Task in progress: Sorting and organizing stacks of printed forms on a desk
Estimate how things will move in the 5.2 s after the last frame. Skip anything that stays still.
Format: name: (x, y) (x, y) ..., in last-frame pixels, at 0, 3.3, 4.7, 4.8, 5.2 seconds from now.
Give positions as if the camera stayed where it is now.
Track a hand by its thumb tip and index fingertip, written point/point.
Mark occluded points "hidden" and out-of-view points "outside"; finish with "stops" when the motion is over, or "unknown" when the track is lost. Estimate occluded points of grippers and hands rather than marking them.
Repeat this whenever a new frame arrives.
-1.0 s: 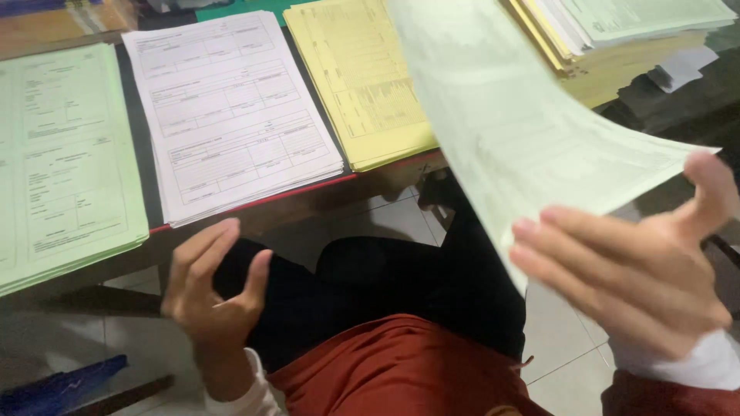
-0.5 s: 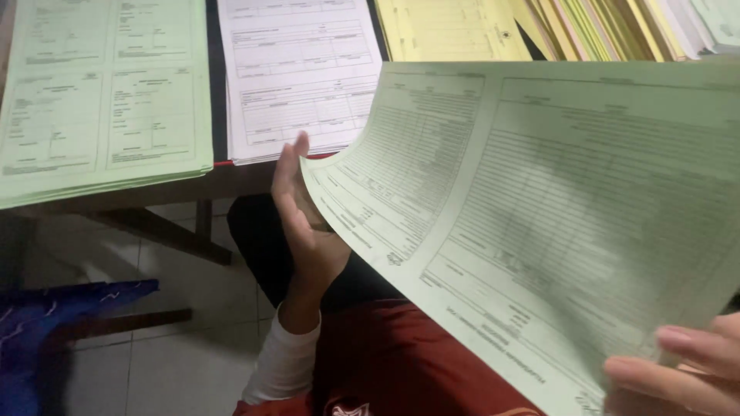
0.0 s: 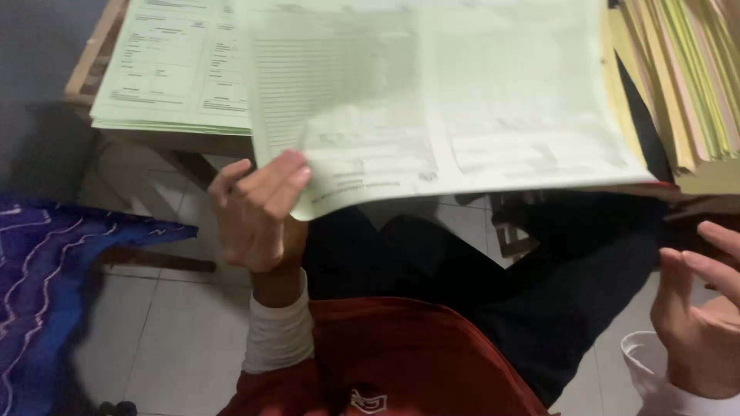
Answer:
green printed form: (428, 92) (257, 28) hidden hidden hidden
green printed form: hidden (607, 237) (172, 95) (173, 87) (186, 85)
left hand: (292, 172)/(303, 172) (409, 150)/(423, 132) (225, 113)/(230, 102) (251, 108)/(242, 97) (61, 96)/(47, 74)

